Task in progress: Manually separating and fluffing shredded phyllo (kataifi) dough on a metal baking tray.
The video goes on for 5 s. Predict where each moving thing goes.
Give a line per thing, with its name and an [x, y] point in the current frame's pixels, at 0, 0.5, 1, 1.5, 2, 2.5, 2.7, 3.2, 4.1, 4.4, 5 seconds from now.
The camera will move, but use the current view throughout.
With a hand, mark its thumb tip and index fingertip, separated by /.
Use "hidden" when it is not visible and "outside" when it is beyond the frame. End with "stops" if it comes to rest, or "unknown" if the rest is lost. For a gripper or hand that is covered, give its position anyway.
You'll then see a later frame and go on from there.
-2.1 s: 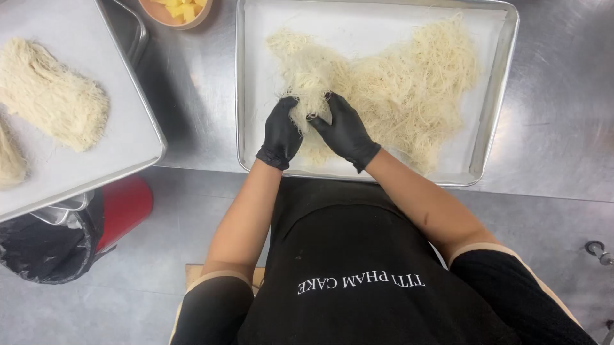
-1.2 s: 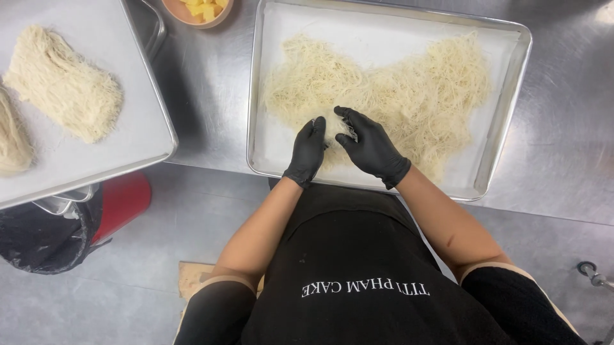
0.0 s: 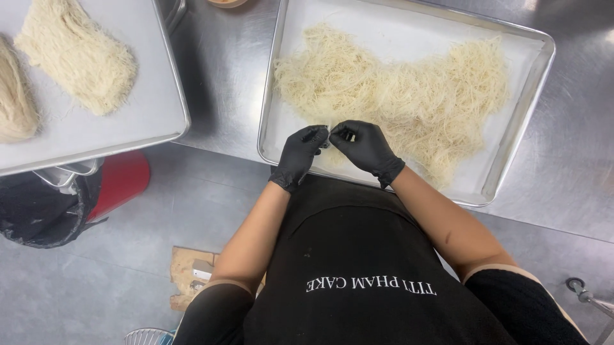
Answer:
loose pile of shredded kataifi dough: [389, 101] [383, 102] [399, 108] [400, 107] [395, 110] [407, 107] [403, 104] [412, 107] [405, 103] [407, 105] [401, 101]
left hand: [324, 131]/[327, 130] [304, 128]/[299, 128] [346, 120]/[340, 93] [301, 77]/[299, 59] [405, 163]/[400, 153] [405, 164]/[400, 156] [395, 157]/[389, 149] [337, 113]/[333, 108] [383, 135]/[378, 123] [345, 116]/[339, 109] [374, 139]/[375, 131]
right hand: [333, 139]/[334, 137] [406, 100]/[407, 97] [438, 98]/[444, 79] [483, 60]/[490, 34] [441, 90]/[442, 76] [410, 166]/[411, 157] [417, 161]/[416, 158] [529, 157]/[531, 151] [424, 139]/[430, 126] [498, 146]/[507, 130] [388, 143]/[391, 138]

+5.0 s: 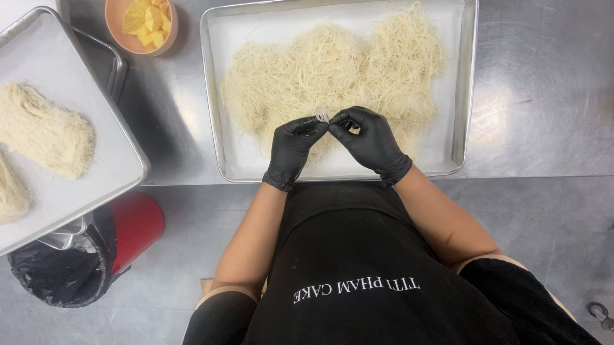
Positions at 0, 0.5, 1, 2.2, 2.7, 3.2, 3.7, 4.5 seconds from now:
loose pile of shredded kataifi dough: [334, 84] [334, 85] [337, 85] [342, 85] [339, 83] [347, 82] [348, 80] [346, 77]
left hand: [324, 128]/[324, 120] [325, 134]/[323, 128] [267, 133]/[266, 131] [308, 117]/[302, 115] [335, 115]/[332, 98] [330, 59]/[320, 32] [370, 80]/[375, 58] [360, 106]/[367, 92]
right hand: [332, 129]/[334, 123] [355, 129]/[356, 128] [398, 133]/[396, 122] [394, 138]/[409, 132] [403, 115]/[412, 98] [482, 117]/[483, 98] [464, 126]/[478, 100] [437, 129]/[440, 120]

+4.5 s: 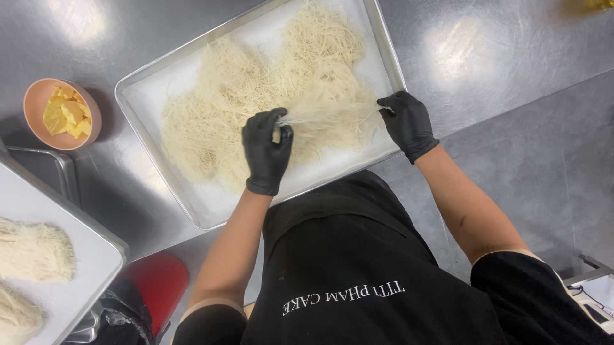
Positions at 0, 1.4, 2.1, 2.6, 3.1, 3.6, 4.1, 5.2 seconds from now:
loose pile of shredded kataifi dough: [269, 103] [273, 111] [268, 109] [266, 110] [262, 111] [263, 111] [264, 112] [250, 113]
left hand: [288, 128]/[286, 114] [303, 122]/[302, 105] [310, 114]/[312, 115] [309, 122]/[311, 117] [287, 128]/[284, 121] [305, 142]/[305, 131] [206, 138]/[205, 128] [137, 180]/[126, 172]
right hand: [381, 112]/[380, 103] [339, 71]/[343, 68] [340, 105]/[332, 93] [314, 129]/[316, 122] [321, 127]/[324, 121] [308, 150]/[312, 143] [352, 75]/[357, 72] [240, 139]/[238, 138]

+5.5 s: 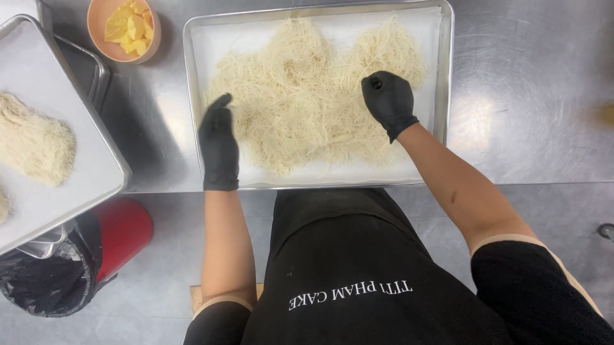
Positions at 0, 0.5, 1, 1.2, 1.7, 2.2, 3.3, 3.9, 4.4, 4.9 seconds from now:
loose pile of shredded kataifi dough: [317, 96] [319, 98] [321, 101] [325, 99] [325, 98] [322, 101] [330, 96] stops
left hand: [225, 111]/[228, 98] [329, 117]/[329, 104] [360, 120]/[362, 115] [361, 122]/[362, 118] [295, 119]/[295, 112] [326, 145]/[323, 144] [327, 145]/[324, 139] [273, 126]/[273, 119] [287, 131]/[278, 113] [341, 151]/[343, 145]
right hand: [361, 82]/[364, 83] [362, 77]/[370, 85] [365, 109]/[364, 110] [367, 114]/[366, 118] [348, 154]/[354, 154] [332, 157]/[339, 156] [340, 147]/[343, 153] [397, 122]/[401, 112] [370, 125]/[369, 118] [361, 150]/[359, 142]

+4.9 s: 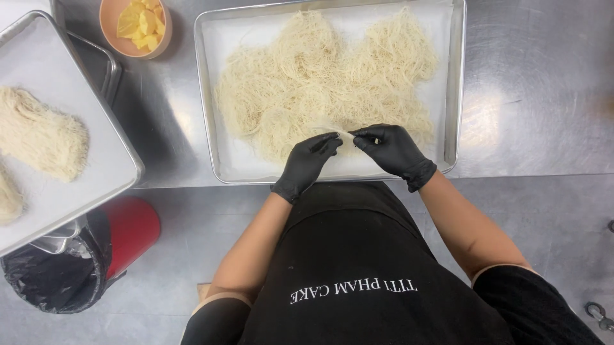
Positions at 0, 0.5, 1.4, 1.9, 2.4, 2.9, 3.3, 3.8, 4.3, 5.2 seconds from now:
loose pile of shredded kataifi dough: [326, 86] [324, 87] [322, 88] [321, 87] [318, 85] [316, 82] [318, 85] [313, 80] [316, 87] [319, 93]
left hand: [336, 144]/[338, 138] [342, 142]/[339, 140] [340, 142]/[338, 139] [339, 139]/[341, 134] [308, 132]/[310, 133] [310, 132]/[307, 129] [331, 134]/[311, 127] [319, 132]/[317, 123] [285, 130]/[266, 101] [299, 119]/[296, 104]
right hand: [355, 142]/[354, 135] [367, 136]/[369, 133] [359, 129]/[360, 126] [348, 133]/[348, 127] [388, 120]/[382, 115] [366, 119]/[370, 114] [347, 125]/[353, 128] [339, 121]/[343, 119] [368, 117]/[364, 92] [346, 121]/[341, 101]

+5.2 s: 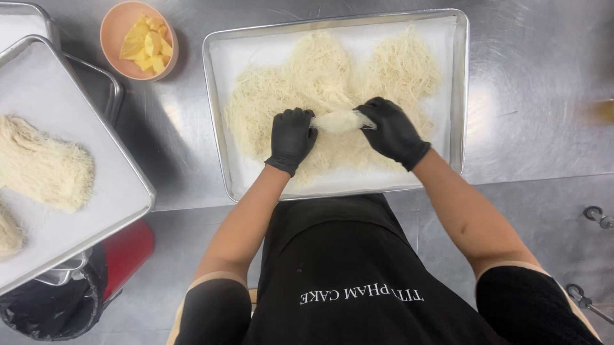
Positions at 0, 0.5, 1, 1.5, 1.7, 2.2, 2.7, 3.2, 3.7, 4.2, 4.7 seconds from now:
loose pile of shredded kataifi dough: [333, 103] [351, 102] [345, 105] [338, 102] [337, 100] [365, 98] [340, 96] [346, 97] [342, 92] [345, 88] [341, 85]
left hand: [313, 129]/[310, 115] [324, 90]/[312, 48] [346, 97]/[353, 77] [290, 95]/[274, 64] [308, 123]/[273, 67] [277, 115]/[267, 65] [294, 125]/[259, 95] [322, 114]/[317, 98] [338, 151]/[321, 122] [316, 129]/[317, 115] [324, 147]/[328, 136]
right hand: [362, 131]/[357, 111] [460, 128]/[469, 95] [355, 113]/[364, 77] [413, 122]/[431, 93] [393, 136]/[417, 99] [483, 115]/[476, 86] [370, 143]/[394, 97] [413, 115]/[418, 88] [370, 142]/[408, 101] [404, 123]/[413, 98] [336, 147]/[343, 131]

